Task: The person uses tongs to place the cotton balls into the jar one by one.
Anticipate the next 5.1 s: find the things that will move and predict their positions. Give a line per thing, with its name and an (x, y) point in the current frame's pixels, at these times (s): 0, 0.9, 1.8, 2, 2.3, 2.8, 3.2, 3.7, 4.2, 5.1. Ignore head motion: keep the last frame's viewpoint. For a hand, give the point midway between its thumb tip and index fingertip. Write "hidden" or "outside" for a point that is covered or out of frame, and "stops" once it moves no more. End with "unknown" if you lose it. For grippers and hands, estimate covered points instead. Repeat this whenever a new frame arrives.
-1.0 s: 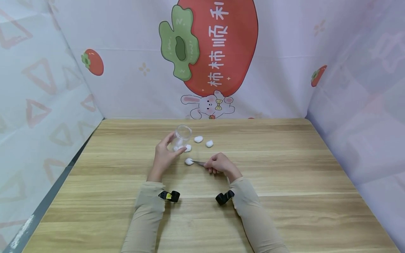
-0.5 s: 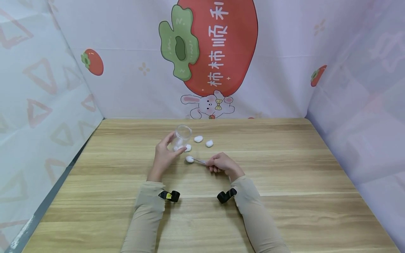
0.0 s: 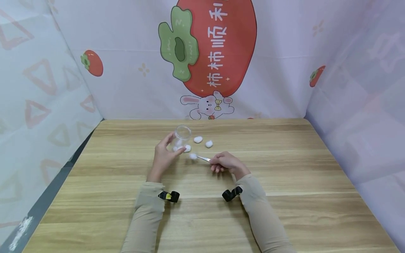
metal tweezers: (205, 159) (212, 152) (215, 148) (215, 147) (215, 145) (216, 143) (215, 141) (213, 139) (212, 137) (207, 135)
white cotton ball: (193, 156) (199, 149) (202, 144) (201, 143) (201, 141) (202, 139) (201, 137) (199, 134) (197, 132) (192, 131)
right hand: (210, 164) (218, 158) (221, 154) (222, 153) (222, 152) (222, 149) (222, 148) (221, 145) (219, 144) (214, 142)

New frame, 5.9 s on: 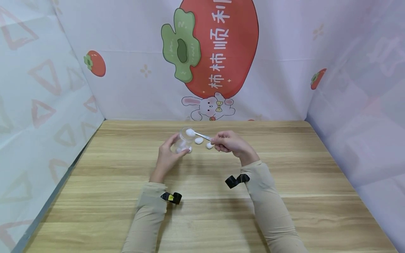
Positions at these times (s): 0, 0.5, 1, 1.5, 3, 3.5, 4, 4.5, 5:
metal tweezers: (204, 136) (204, 137) (203, 137) (203, 137) (209, 141) (210, 143) (211, 145) (216, 145) (219, 147)
white cotton ball: (190, 132) (190, 133) (189, 133) (183, 146) stops
right hand: (213, 144) (212, 144) (212, 144) (211, 144) (215, 148) (215, 150) (215, 152) (219, 153) (223, 154)

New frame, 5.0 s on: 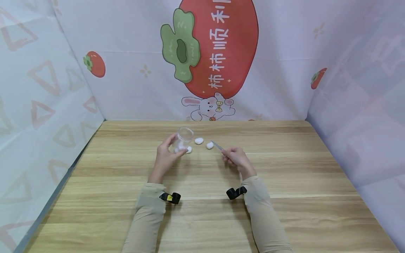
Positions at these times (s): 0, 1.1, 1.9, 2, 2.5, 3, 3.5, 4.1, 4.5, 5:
white cotton ball: (210, 145) (210, 145) (209, 146) (209, 146) (211, 146) (211, 145) (210, 143) (210, 139) (210, 137) (209, 134)

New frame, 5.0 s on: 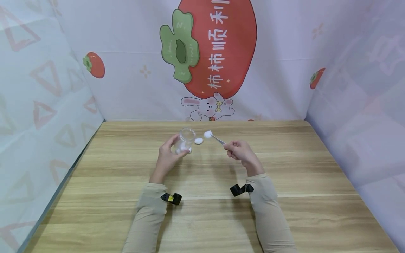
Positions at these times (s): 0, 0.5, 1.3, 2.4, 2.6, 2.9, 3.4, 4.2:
metal tweezers: (220, 141) (218, 139) (217, 137) (214, 136) (213, 136) (212, 136) (209, 137) (205, 137)
white cotton ball: (208, 134) (206, 132) (204, 131) (200, 130) (199, 130) (198, 130) (195, 130) (191, 132)
right hand: (225, 148) (225, 147) (224, 145) (221, 144) (220, 144) (219, 144) (216, 144) (213, 144)

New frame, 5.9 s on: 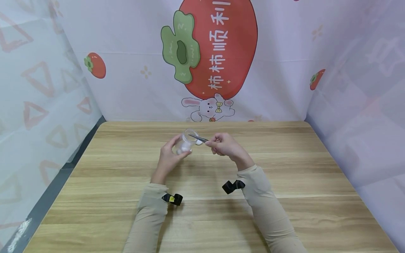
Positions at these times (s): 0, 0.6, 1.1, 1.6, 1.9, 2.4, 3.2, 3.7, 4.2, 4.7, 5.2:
metal tweezers: (201, 139) (201, 140) (205, 140) (207, 141) (207, 141) (210, 142) (209, 144) (209, 145) (207, 147) (205, 150) (203, 151)
right hand: (208, 146) (208, 147) (213, 146) (213, 148) (214, 148) (216, 149) (215, 151) (214, 152) (212, 154) (210, 156) (208, 158)

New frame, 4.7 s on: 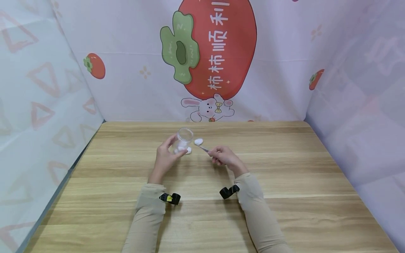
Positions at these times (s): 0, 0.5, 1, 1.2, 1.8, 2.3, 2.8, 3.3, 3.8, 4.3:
metal tweezers: (205, 150) (203, 151) (201, 153) stops
right hand: (210, 156) (208, 158) (207, 160) stops

